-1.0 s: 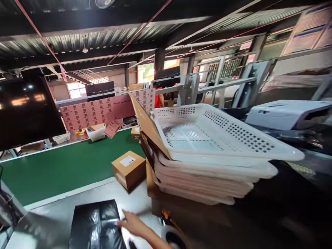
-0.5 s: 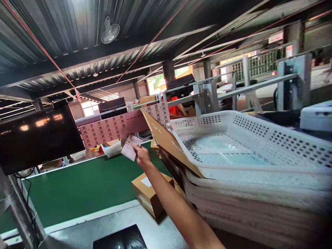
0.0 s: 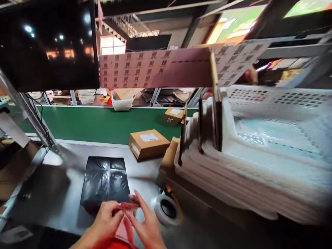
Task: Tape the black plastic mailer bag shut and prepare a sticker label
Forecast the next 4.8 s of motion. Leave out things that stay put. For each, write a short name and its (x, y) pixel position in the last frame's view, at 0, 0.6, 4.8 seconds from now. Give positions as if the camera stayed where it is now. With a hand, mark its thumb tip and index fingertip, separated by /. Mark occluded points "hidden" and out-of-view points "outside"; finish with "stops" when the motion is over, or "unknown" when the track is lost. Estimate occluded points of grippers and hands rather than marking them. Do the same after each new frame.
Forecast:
white shipping label: (125, 218) (117, 234) hidden
left hand: (121, 213)/(124, 217) (119, 215)/(114, 219) unknown
right hand: (127, 211)/(127, 194) (121, 217)/(115, 218) unknown

